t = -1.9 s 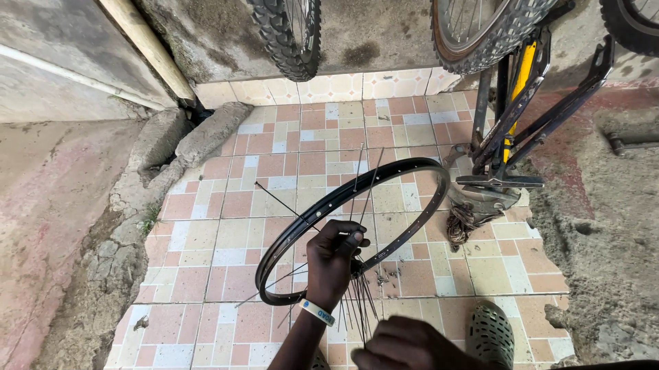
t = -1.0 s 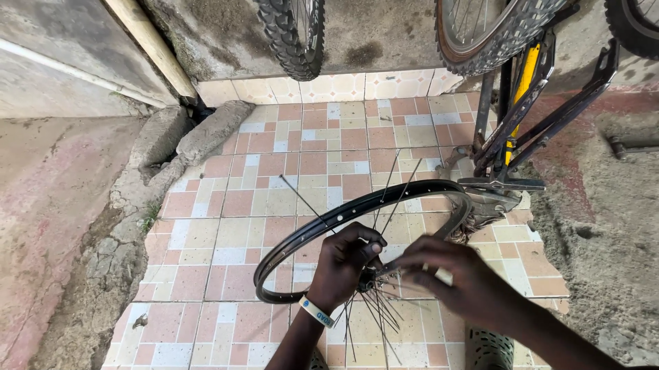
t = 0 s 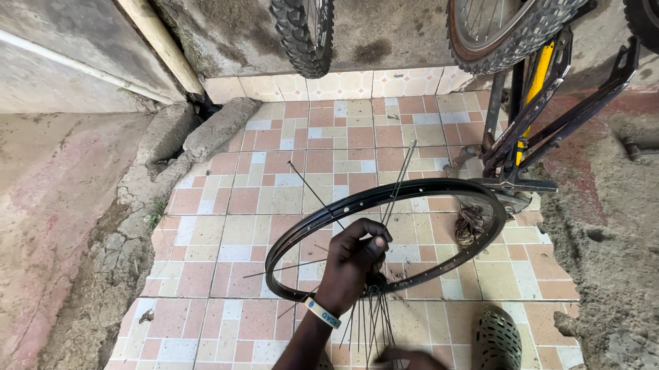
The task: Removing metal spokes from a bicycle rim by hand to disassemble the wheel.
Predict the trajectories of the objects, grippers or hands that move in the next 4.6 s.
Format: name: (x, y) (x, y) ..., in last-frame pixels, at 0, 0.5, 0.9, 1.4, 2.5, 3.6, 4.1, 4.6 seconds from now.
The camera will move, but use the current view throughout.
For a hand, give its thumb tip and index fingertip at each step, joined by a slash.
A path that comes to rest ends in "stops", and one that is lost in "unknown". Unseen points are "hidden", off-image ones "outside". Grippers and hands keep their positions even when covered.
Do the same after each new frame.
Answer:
black bicycle rim with hub and loose spokes: (385, 239) (383, 230) (391, 236) (392, 246) (331, 241) (391, 264) (381, 263) (397, 272)
left hand: (384, 239)/(385, 242) (383, 235)/(382, 241) (376, 234)/(376, 238) (387, 246)/(386, 252) (328, 223)/(326, 225) (402, 250)/(400, 251) (406, 252)/(404, 250) (419, 266)/(415, 263)
right hand: (412, 288)/(402, 305) (393, 282)/(393, 282) (374, 290)/(373, 290) (382, 310)/(382, 296) (464, 306)/(473, 323) (430, 237)/(420, 244) (430, 237)/(420, 246) (420, 244)/(421, 250)

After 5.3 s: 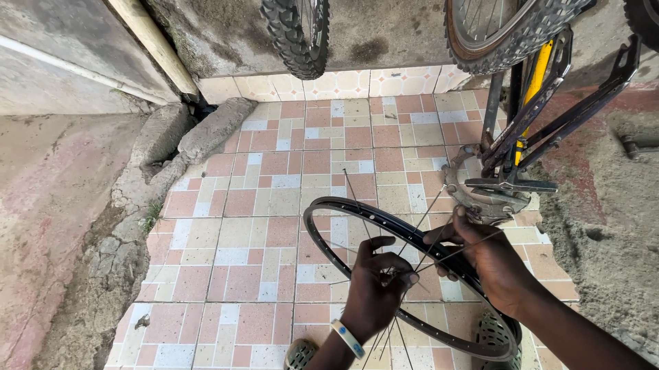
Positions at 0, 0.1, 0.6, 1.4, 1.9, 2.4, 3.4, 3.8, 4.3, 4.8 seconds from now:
left hand: (416, 274)/(412, 274) (416, 281)/(411, 280) (428, 297)/(425, 290) (414, 291)/(424, 287) (418, 314)/(430, 317) (409, 283)/(414, 317) (392, 294)/(384, 310) (395, 293)/(394, 309) (396, 294)/(395, 310) (392, 294)/(386, 307)
right hand: (456, 208)/(427, 242) (459, 210)/(433, 235) (473, 200)/(446, 230) (451, 220)/(412, 239) (440, 217)/(408, 231) (426, 241)/(421, 272) (421, 247)/(420, 261) (421, 250)/(422, 264) (419, 253)/(422, 273) (416, 258)/(411, 271)

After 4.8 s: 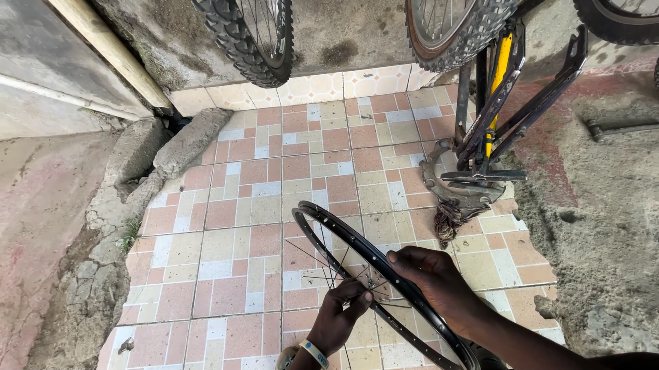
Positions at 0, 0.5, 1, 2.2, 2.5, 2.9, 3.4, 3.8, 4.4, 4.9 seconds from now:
black bicycle rim with hub and loose spokes: (384, 287) (384, 288) (382, 290) (377, 291) (378, 287) (376, 284) (346, 284) (325, 270) (326, 265) (335, 279)
left hand: (372, 294)/(367, 308) (376, 300)/(377, 314) (384, 297)/(381, 307) (381, 300)/(366, 307) (381, 299)/(367, 308) (390, 307)/(376, 314) (339, 274)/(349, 279) (335, 279)/(338, 299) (330, 268)/(323, 298) (339, 272)/(339, 307)
right hand: (391, 257)/(387, 271) (390, 256)/(400, 277) (385, 262)/(385, 280) (383, 261)/(407, 288) (384, 252)/(401, 282) (385, 251)/(396, 282) (389, 243)/(389, 249) (394, 298)/(399, 292) (401, 285)/(400, 286) (370, 232)/(364, 223)

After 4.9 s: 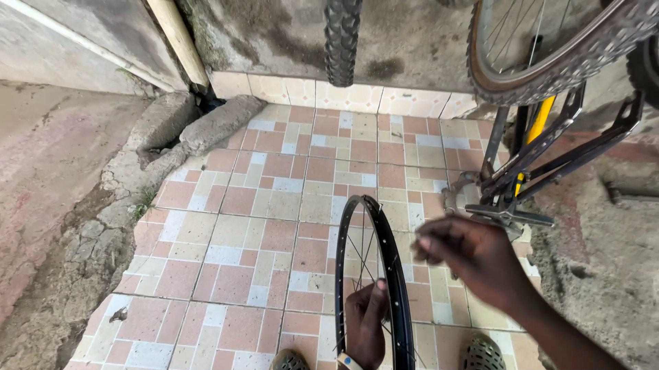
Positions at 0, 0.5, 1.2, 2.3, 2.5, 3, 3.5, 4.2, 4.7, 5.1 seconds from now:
black bicycle rim with hub and loose spokes: (375, 286) (388, 293) (382, 297) (393, 298) (387, 297) (395, 296) (378, 266) (375, 256) (376, 272) (377, 273)
small metal spoke nipple: hidden (405, 265) (411, 270) hidden hidden (419, 253) (387, 240) (383, 224) (387, 214) hidden
left hand: (382, 279)/(374, 315) (390, 287)/(381, 321) (394, 288)/(383, 323) (405, 291)/(384, 324) (401, 287)/(383, 320) (397, 277)/(378, 309) (376, 259)/(373, 291) (376, 250)/(380, 281) (379, 246)/(372, 282) (384, 244)/(376, 280)
right hand: (424, 245)/(417, 235) (415, 261)/(405, 259) (419, 268)/(406, 268) (415, 267)/(450, 275) (414, 268)/(437, 271) (429, 228)/(455, 265) (387, 323)/(392, 319) (382, 343)/(384, 340) (467, 278)/(465, 284) (438, 288)/(439, 289)

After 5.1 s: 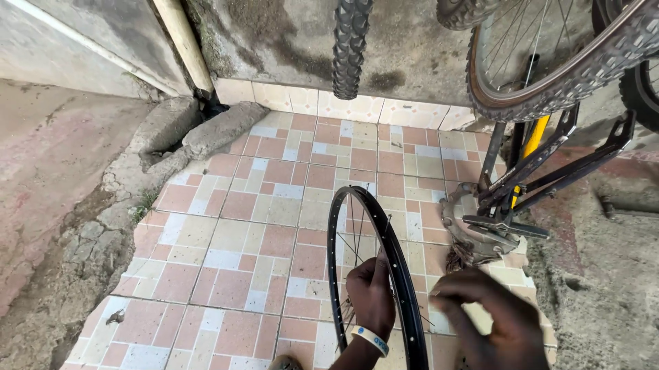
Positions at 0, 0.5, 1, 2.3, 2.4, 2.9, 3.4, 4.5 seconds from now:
black bicycle rim with hub and loose spokes: (375, 280) (386, 287) (374, 291) (380, 296) (381, 295) (383, 290) stops
small metal spoke nipple: hidden (428, 298) (426, 299) hidden hidden hidden hidden (439, 311)
right hand: (434, 295)/(436, 296) (433, 309)/(427, 302) (432, 309)/(426, 303) (427, 303)/(461, 324) (418, 317)/(445, 314) (418, 313)/(458, 325) (422, 306)/(461, 321) (418, 316)/(449, 319)

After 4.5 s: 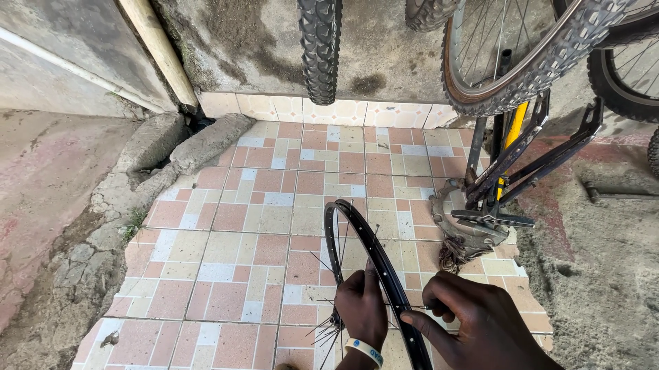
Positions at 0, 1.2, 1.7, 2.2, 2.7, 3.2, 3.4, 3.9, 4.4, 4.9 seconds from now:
black bicycle rim with hub and loose spokes: (376, 288) (381, 288) (387, 262) (369, 269) (393, 274) (403, 283) (400, 277) (397, 280) (370, 268) (384, 291)
left hand: (369, 261)/(367, 299) (368, 246)/(363, 279) (364, 255)/(385, 254) (380, 268)/(377, 258) (408, 290)/(401, 261) (404, 282)/(397, 256) (406, 278)/(398, 252) (393, 275)/(385, 250) (380, 274)/(371, 250) (393, 297)/(377, 261)

